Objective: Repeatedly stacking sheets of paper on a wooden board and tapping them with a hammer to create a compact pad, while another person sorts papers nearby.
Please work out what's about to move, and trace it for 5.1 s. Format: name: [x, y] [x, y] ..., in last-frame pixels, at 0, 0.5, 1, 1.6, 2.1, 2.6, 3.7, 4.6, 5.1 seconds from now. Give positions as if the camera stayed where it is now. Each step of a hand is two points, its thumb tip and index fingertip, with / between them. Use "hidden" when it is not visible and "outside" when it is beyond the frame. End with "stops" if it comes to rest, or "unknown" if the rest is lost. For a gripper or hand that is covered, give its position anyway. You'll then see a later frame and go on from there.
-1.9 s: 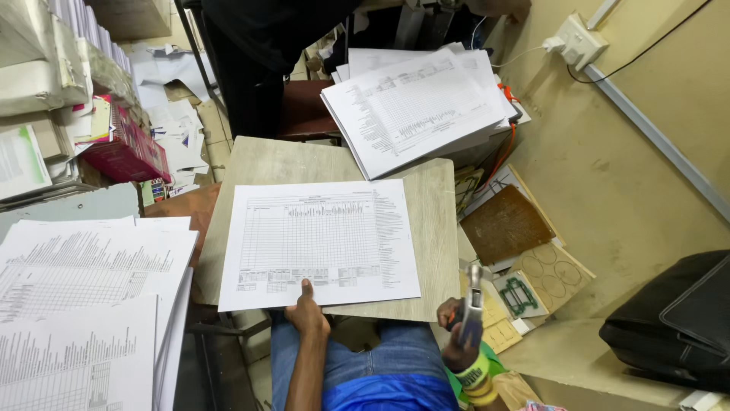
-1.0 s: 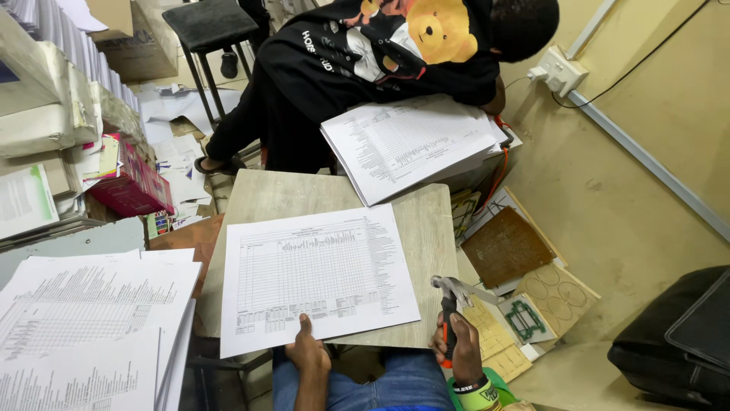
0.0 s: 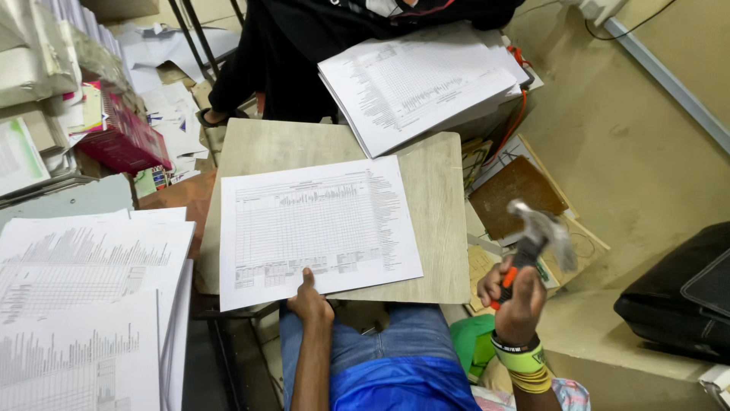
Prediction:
claw hammer with black and orange handle: [526, 251] [526, 285] [491, 288] [426, 271] [440, 267] [474, 230] [444, 231] [481, 148] [505, 143]
left hand: [308, 275]/[302, 287] [312, 271]/[302, 288] [314, 270]/[314, 276] [311, 272]/[305, 276] [309, 275]/[299, 291] stops
right hand: [529, 279]/[503, 279] [524, 313]/[490, 294] [483, 308]/[467, 287] [437, 281]/[434, 306] [452, 273]/[440, 300] [492, 247]/[470, 265] [435, 243]/[435, 252] [482, 181]/[457, 193] [514, 177]/[476, 179]

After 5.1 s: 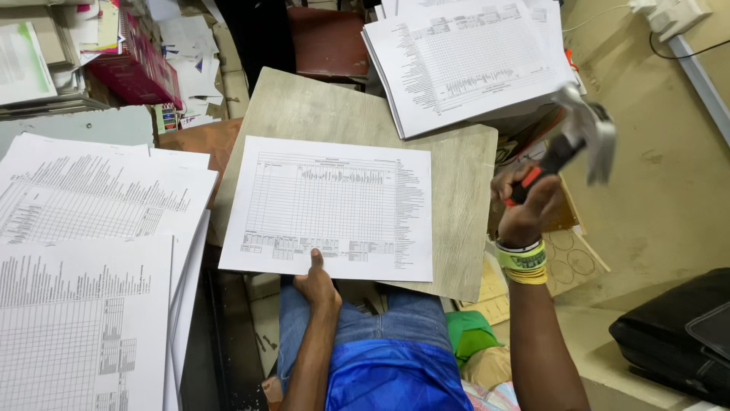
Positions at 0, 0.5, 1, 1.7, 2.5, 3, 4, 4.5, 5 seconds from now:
claw hammer with black and orange handle: [559, 152] [574, 116] [537, 141] [437, 189] [522, 222] [597, 280] [448, 271] [551, 259] [478, 220]
pad of printed paper forms: [331, 208] [330, 208] [330, 206] [328, 207] [327, 200] [329, 204] [332, 201] [351, 232] [1, 377]
left hand: [320, 255]/[306, 259] [318, 255]/[307, 257] [317, 259]/[305, 263] [317, 259]/[306, 262] [314, 250]/[304, 254] [315, 251]/[295, 264] [316, 251]/[313, 265] [357, 261]/[328, 227] outside
right hand: [563, 189]/[516, 183] [605, 144]/[552, 165] [559, 165]/[512, 181] [443, 195]/[433, 223] [535, 247]/[493, 250] [599, 316]/[544, 296] [458, 286]/[448, 306] [547, 272]/[529, 285] [479, 234]/[464, 253]

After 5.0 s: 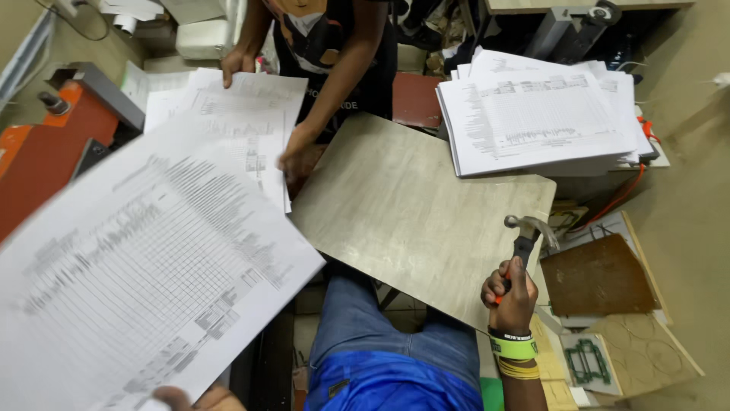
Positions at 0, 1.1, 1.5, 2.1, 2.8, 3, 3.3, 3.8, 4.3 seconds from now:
claw hammer with black and orange handle: [521, 251] [578, 336] [555, 323] [573, 355] [592, 328] [611, 341] [600, 346] [498, 305] [640, 308]
pad of printed paper forms: [536, 116] [545, 103] [535, 127] [540, 131] [634, 115] [543, 155] [434, 254] [416, 218] [410, 213]
left hand: [175, 399]/[166, 366] [465, 171]/[472, 170] [476, 215]/[495, 190] [450, 148]/[472, 126] [532, 87]/[529, 97] [421, 146]/[411, 156] [347, 273]/[348, 272] [364, 277]/[352, 256] [388, 267]/[374, 264]
right hand: [521, 264]/[505, 281] [567, 347]/[555, 366] [543, 336]/[535, 354] [558, 365]/[548, 385] [573, 337]/[564, 352] [590, 352]/[578, 368] [590, 361]/[571, 374] [502, 315]/[484, 331] [614, 332]/[587, 312]

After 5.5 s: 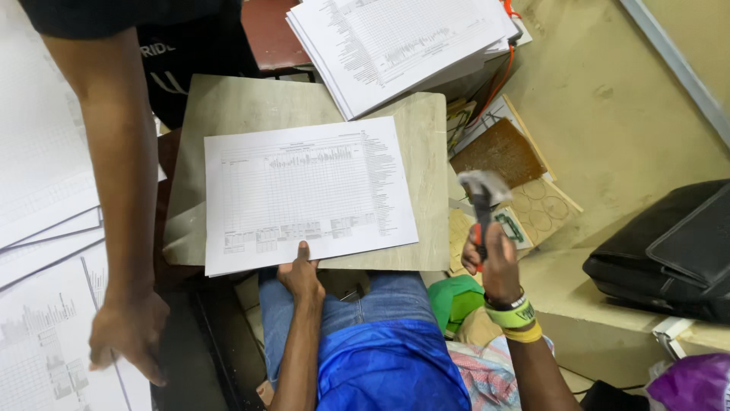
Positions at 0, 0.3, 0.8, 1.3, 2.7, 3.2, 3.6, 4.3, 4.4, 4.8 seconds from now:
claw hammer with black and orange handle: [481, 213] [429, 234] [483, 246] [423, 231] [437, 181] [446, 181] [443, 153] [515, 90] [449, 140] [498, 114]
left hand: [309, 248]/[293, 253] [310, 250]/[294, 252] [308, 251]/[293, 251] [310, 254]/[297, 255] [311, 256]/[300, 258] [312, 256]/[300, 257] [310, 258]/[297, 259] [315, 263]/[303, 266] stops
right hand: [502, 235]/[472, 251] [448, 247]/[436, 264] [460, 251]/[450, 256] [435, 239]/[429, 257] [457, 193]/[437, 218] [457, 201]/[442, 221] [464, 174]/[442, 202] [505, 134]/[468, 129] [435, 162]/[425, 174] [487, 147]/[456, 139]

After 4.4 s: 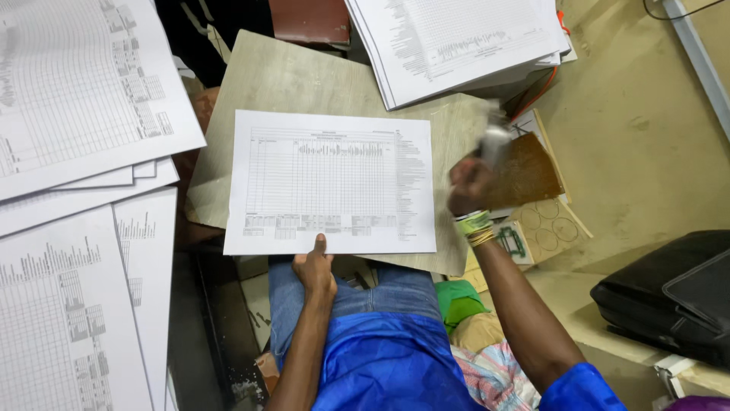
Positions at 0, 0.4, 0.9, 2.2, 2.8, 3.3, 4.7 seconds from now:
claw hammer with black and orange handle: [486, 146] [553, 128] [553, 126] [532, 132] [430, 154] [617, 70] [568, 142]
left hand: [325, 244]/[311, 245] [325, 246]/[312, 246] [326, 241]/[310, 240] [323, 238]/[309, 238] [312, 233]/[310, 234] [316, 232]/[306, 234] [319, 240]/[307, 242]
right hand: [468, 167]/[453, 177] [535, 160]/[500, 147] [538, 156]/[501, 150] [522, 155]/[491, 168] [434, 169]/[427, 181] [595, 107]/[558, 98] [558, 186]/[521, 182]

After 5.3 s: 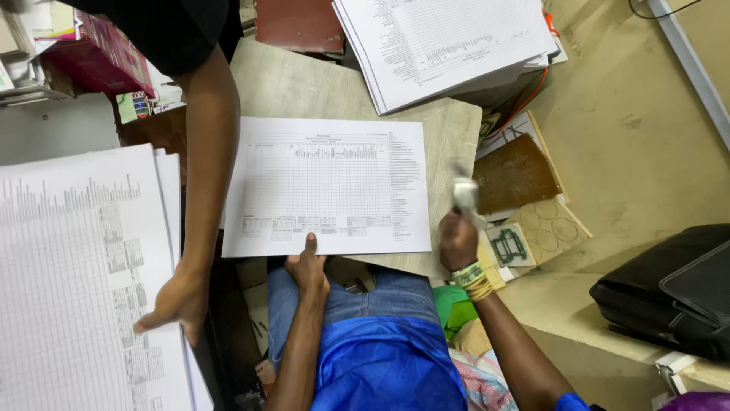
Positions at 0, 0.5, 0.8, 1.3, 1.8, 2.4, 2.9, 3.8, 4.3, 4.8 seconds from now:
claw hammer with black and orange handle: [462, 200] [488, 265] [526, 250] [464, 220] [440, 213] [548, 151] [486, 245] [484, 237] stops
pad of printed paper forms: [327, 186] [330, 184] [326, 193] [329, 189] [326, 183] [325, 188] [323, 193] [303, 171] [174, 243] [31, 323]
left hand: [316, 237]/[304, 240] [316, 240]/[304, 242] [313, 239]/[301, 241] [314, 243]/[304, 246] [314, 242]/[301, 246] [311, 241]/[301, 243] [310, 241]/[300, 238] [254, 179]/[239, 177] unknown
right hand: [455, 212]/[448, 226] [469, 274]/[463, 272] [521, 285]/[489, 279] [473, 245]/[457, 256] [454, 221]/[440, 250] [555, 183]/[509, 190] [457, 252]/[460, 265] [458, 246]/[468, 255] stops

